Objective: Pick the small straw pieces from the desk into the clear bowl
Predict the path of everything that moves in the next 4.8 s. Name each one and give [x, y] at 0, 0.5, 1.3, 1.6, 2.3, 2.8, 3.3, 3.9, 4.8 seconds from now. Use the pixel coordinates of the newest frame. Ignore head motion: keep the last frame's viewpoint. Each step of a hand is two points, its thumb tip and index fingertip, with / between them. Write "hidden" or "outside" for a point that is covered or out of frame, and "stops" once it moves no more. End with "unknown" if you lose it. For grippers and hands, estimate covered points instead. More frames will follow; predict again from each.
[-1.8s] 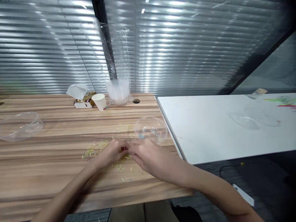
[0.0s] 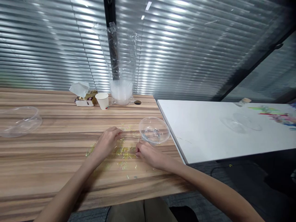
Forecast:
left hand: [120, 135]/[123, 135] [120, 128]/[124, 130] [149, 124]/[150, 125] [139, 144]/[139, 147] [137, 145]/[139, 150] [136, 131]/[139, 134] [142, 139]/[143, 140] [140, 145]/[142, 150] [141, 131]/[144, 135]
right hand: [140, 153]/[139, 156] [156, 148]/[153, 151] [167, 141]/[161, 138] [151, 153]/[147, 151] [152, 151]/[149, 152] [167, 128]/[164, 130] [149, 146]/[148, 148] [146, 142]/[145, 146] [157, 138]/[155, 140]

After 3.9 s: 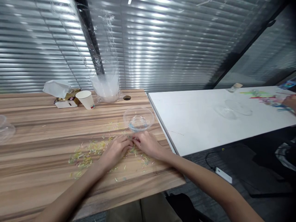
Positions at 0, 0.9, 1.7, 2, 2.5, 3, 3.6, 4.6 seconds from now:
left hand: [129, 145]/[132, 149] [127, 131]/[131, 134] [109, 142]/[111, 145] [111, 143]/[113, 146] [106, 140]/[109, 142] [106, 140]/[110, 141] [111, 140]/[112, 143] [138, 128]/[140, 129]
right hand: [135, 140]/[135, 144] [146, 136]/[144, 138] [133, 157]/[132, 156] [132, 155]/[131, 155] [135, 154]/[134, 153] [132, 151]/[130, 153] [139, 135]/[136, 139] [153, 136]/[148, 133]

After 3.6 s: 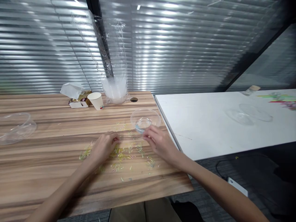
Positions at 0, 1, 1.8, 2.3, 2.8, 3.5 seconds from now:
clear plastic bowl with blue straw pieces: [146, 121] [146, 121] [146, 121] [146, 121] [146, 121] [152, 128]
left hand: [118, 140]/[119, 142] [145, 129]/[147, 130] [134, 156]/[135, 164] [150, 160]/[151, 165] [150, 163]/[151, 168] [145, 161]/[149, 164]
right hand: [146, 136]/[143, 140] [160, 138]/[154, 135] [154, 165]/[154, 166] [166, 142]/[163, 145] [161, 127]/[159, 126] [162, 140]/[158, 140]

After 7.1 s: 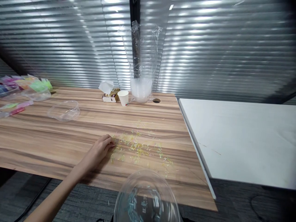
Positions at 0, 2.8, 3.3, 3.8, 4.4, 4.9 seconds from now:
empty clear plastic bowl: [65, 111] [84, 103] [194, 180] [199, 145] [186, 136] [186, 136]
pile of small yellow and green straw pieces: [136, 149] [136, 149] [136, 149] [136, 149] [136, 149] [145, 152]
left hand: [114, 144]/[113, 148] [84, 108]/[88, 107] [159, 219]/[171, 215] [106, 159]/[108, 141] [113, 162]/[117, 143] [128, 161]/[132, 140]

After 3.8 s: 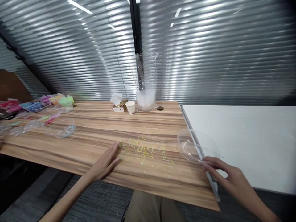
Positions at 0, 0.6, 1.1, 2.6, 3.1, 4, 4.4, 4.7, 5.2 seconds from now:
empty clear plastic bowl: [198, 147] [187, 139] stops
pile of small yellow and green straw pieces: [143, 151] [143, 151] [149, 152] [144, 141] [144, 143] [148, 144] [138, 141] [136, 140] [139, 144]
left hand: [117, 160]/[118, 144] [123, 163]/[126, 146] [135, 163]/[139, 143] [143, 140]/[140, 126] [154, 135]/[156, 126] [150, 149]/[153, 132] [149, 152]/[156, 137] [151, 152]/[155, 136] [138, 127]/[139, 130]
right hand: [205, 167]/[202, 162] [205, 170]/[201, 156] [161, 180]/[162, 153] [147, 130]/[148, 125] [156, 128]/[156, 124] [149, 133]/[147, 127] [140, 148]/[141, 133] [143, 144]/[144, 131] [145, 142]/[146, 132]

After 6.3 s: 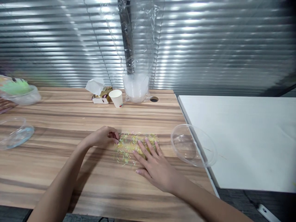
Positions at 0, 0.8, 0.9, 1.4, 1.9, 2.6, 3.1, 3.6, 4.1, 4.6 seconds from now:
empty clear plastic bowl: [193, 146] [193, 146] [193, 146] [193, 146] [193, 146] [191, 145] [175, 142] [141, 131] [158, 120] [170, 121]
pile of small yellow and green straw pieces: [132, 148] [132, 147] [131, 147] [130, 149] [129, 153] [139, 159] stops
left hand: [119, 141]/[118, 141] [116, 141]/[118, 143] [116, 141]/[118, 143] [119, 139]/[118, 142] [121, 140]/[121, 141] [122, 136]/[122, 138] [142, 147]/[148, 148] [135, 139]/[139, 139] [122, 125]/[125, 121] [130, 131]/[131, 130]
right hand: [136, 171]/[132, 153] [133, 172]/[130, 157] [133, 171]/[130, 157] [140, 156]/[136, 149] [148, 159]/[137, 154] [200, 166]/[196, 157] [193, 171]/[181, 169] [151, 153]/[147, 152] [167, 141]/[156, 139] [173, 133]/[165, 130]

